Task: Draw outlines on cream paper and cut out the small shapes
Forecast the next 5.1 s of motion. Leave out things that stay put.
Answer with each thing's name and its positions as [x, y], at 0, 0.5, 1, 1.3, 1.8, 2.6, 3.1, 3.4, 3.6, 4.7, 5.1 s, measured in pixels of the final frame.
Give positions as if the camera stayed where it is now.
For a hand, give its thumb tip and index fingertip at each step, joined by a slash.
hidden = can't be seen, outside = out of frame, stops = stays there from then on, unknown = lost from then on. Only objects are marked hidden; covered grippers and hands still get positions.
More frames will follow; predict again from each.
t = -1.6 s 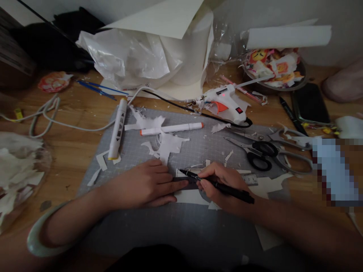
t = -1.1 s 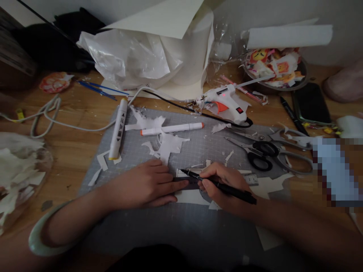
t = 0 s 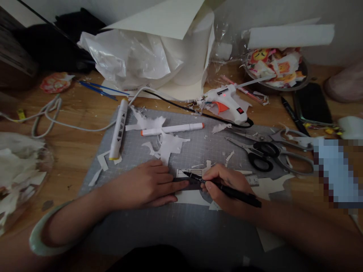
black pen: [223, 189] [223, 189] [224, 189] [224, 188] [224, 188] [225, 188] [228, 190] [229, 191] [232, 190] [229, 190] [229, 188]
left hand: [178, 197]/[188, 185] [178, 198]/[189, 185] [178, 198]/[189, 185] [178, 197]/[189, 185] [178, 197]/[190, 184] [178, 198]/[189, 185] [177, 196]/[189, 185] [177, 196]/[189, 185] [178, 197]/[190, 184] [177, 206]/[189, 200] [178, 205]/[190, 199]

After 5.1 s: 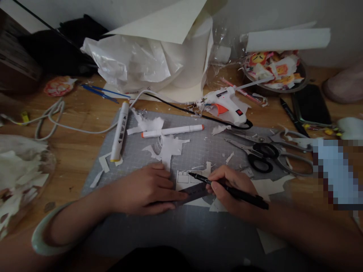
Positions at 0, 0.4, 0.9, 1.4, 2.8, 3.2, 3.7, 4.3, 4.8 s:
right hand: [211, 185]/[210, 186] [212, 183]/[211, 185] [212, 183]/[213, 185] [213, 184]/[214, 188] [213, 186]/[214, 191] stops

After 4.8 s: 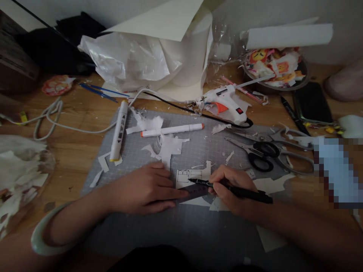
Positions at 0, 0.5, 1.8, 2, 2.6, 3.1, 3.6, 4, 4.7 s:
black pen: [231, 190] [233, 190] [229, 192] [229, 192] [228, 193] [226, 193] [226, 193] [225, 194] [222, 195]
right hand: [213, 185]/[214, 190] [214, 185]/[215, 191] [213, 187]/[213, 192] [213, 188]/[214, 194] [212, 188]/[211, 194] [210, 189]/[209, 194] [210, 189]/[207, 191] [211, 190]/[207, 194] [205, 194]/[204, 194]

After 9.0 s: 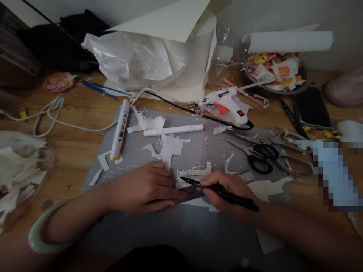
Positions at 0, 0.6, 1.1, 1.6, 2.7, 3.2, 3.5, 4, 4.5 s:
black pen: [220, 193] [217, 194] [216, 193] [217, 192] [238, 190] stops
right hand: [204, 192]/[201, 190] [203, 195]/[199, 191] [202, 193]/[198, 189] [203, 193]/[198, 189] [214, 183]/[211, 183] [212, 183]/[212, 185] [211, 182]/[210, 184] [211, 181]/[212, 183] [213, 180]/[213, 183]

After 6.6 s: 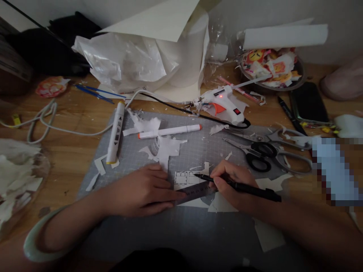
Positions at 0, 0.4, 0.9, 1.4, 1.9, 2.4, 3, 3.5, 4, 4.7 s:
black pen: [238, 187] [238, 186] [239, 186] [241, 187] [246, 183] [243, 184] [243, 184] [244, 184] stops
right hand: [214, 178]/[215, 184] [213, 177]/[215, 184] [212, 176]/[215, 183] [215, 176]/[218, 183] [220, 174]/[223, 182] [218, 177]/[220, 183] [217, 175]/[219, 182] [218, 175]/[221, 181] stops

